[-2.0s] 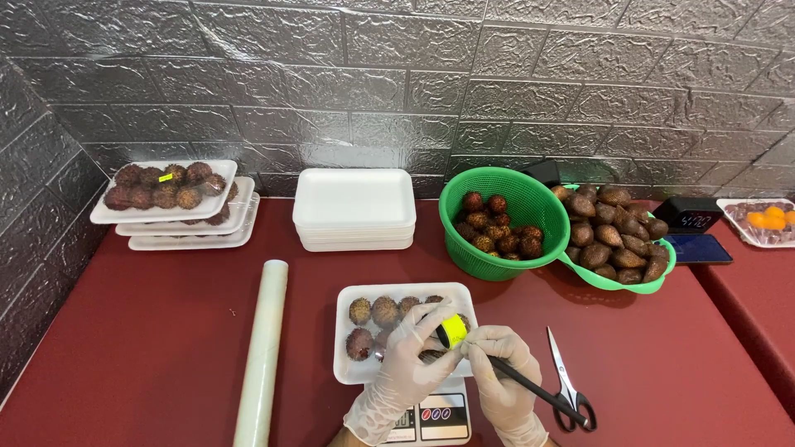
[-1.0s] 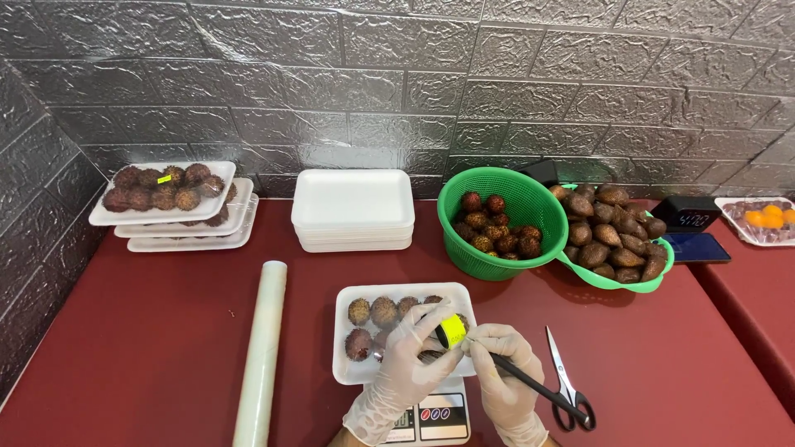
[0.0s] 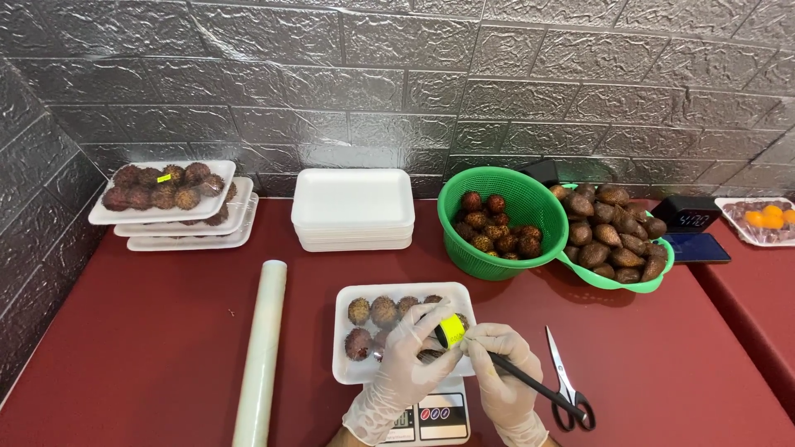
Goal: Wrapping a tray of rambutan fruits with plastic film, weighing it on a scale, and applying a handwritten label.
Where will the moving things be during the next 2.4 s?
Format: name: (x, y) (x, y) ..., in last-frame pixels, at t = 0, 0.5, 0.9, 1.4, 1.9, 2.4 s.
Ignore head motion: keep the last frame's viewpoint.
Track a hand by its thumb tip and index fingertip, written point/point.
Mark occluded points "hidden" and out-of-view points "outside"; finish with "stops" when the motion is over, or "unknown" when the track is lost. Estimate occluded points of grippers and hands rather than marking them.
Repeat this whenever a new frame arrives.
roll of neon yellow labels: (450, 330) (461, 350) (463, 357) (461, 368) (460, 367) (454, 366)
black pen: (523, 377) (544, 341) (536, 333) (525, 327) (514, 338) (513, 347)
left hand: (463, 346)/(454, 303) (465, 363)/(470, 329) (467, 372)/(478, 341) (462, 385)/(480, 355) (456, 390)/(479, 359) (452, 388)/(472, 357)
right hand: (473, 343)/(470, 350) (498, 320)/(499, 318) (493, 320)/(492, 328) (483, 324)/(478, 331) (469, 335)/(453, 309) (484, 331)/(450, 313)

